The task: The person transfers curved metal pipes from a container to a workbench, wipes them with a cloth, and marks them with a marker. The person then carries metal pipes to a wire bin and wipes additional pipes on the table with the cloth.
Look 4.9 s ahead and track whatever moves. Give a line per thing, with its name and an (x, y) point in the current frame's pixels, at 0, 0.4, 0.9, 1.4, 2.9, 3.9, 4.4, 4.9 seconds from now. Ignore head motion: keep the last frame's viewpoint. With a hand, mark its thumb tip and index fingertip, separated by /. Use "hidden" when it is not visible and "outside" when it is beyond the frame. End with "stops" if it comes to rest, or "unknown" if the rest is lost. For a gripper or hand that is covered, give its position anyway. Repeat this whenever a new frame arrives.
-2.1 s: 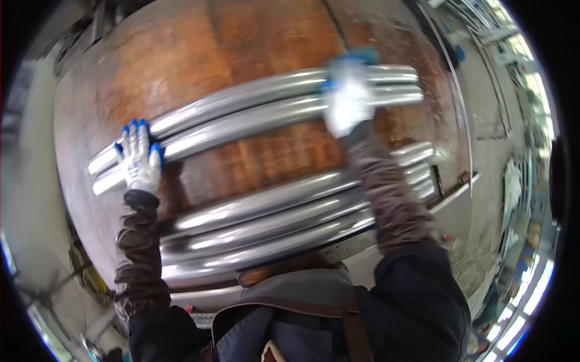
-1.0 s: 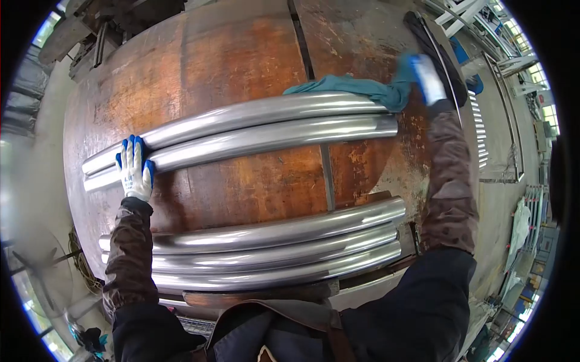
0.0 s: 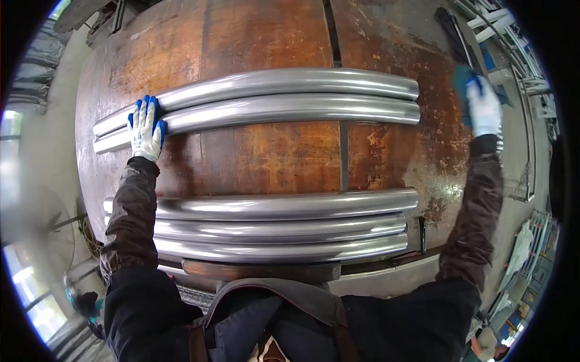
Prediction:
teal cloth: (465, 91) (446, 107) stops
curved metal pipe: (258, 82) (258, 82) (251, 87) (256, 143) (267, 151) (257, 149) stops
curved metal pipe: (258, 109) (258, 109) (253, 115) (258, 171) (268, 180) (259, 177) stops
blue and white work glove: (484, 107) (353, 107) (393, 94) (394, 158) (389, 191) (313, 188) (299, 241) (191, 215)
left hand: (162, 122)/(154, 99) (161, 126)/(153, 103) (160, 112)/(155, 93) (165, 153)/(160, 138) (164, 162)/(158, 146) (166, 163)/(159, 146) (178, 196)/(191, 177) (144, 210)/(152, 201)
right hand: (478, 88)/(483, 78) (314, 112)/(315, 76) (363, 88)/(364, 64) (367, 145)/(374, 123) (366, 180)/(375, 152) (279, 196)/(282, 157) (272, 244)/(251, 223) (308, 227)/(299, 213)

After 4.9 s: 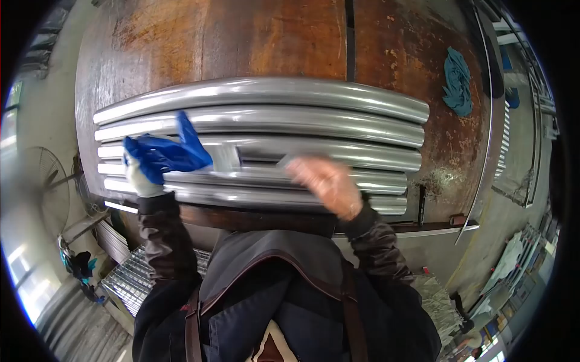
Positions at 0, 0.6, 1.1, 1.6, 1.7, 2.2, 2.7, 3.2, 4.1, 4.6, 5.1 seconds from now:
blue and white work glove: (184, 152) (193, 161) (198, 162) (214, 189) (226, 195) (228, 210) (169, 216) (162, 203) (159, 211) (195, 225) (231, 229)
left hand: (135, 145)/(145, 137) (136, 155)/(149, 148) (141, 154)/(155, 147) (148, 169)/(177, 170) (152, 176)/(177, 173) (185, 172)/(194, 161) (162, 238)/(175, 214) (157, 227)/(150, 215) (146, 221)/(153, 203) (181, 223)/(175, 195) (178, 214)/(187, 191)

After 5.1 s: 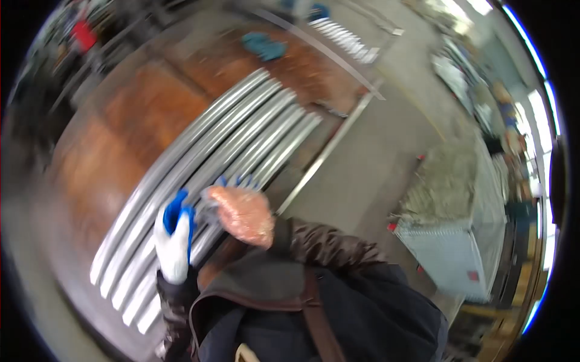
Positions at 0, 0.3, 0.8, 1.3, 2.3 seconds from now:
blue and white work glove: (222, 195) (232, 178) (213, 188) (223, 179) (279, 61)
left hand: (184, 218)/(179, 198) (207, 204)/(203, 184) (212, 205)/(207, 186) (251, 222)/(252, 207) (164, 208)/(141, 193)
right hand: (221, 209)/(212, 195) (222, 194)/(220, 183) (231, 200)/(228, 195) (235, 204)/(224, 188) (258, 59)/(265, 41)

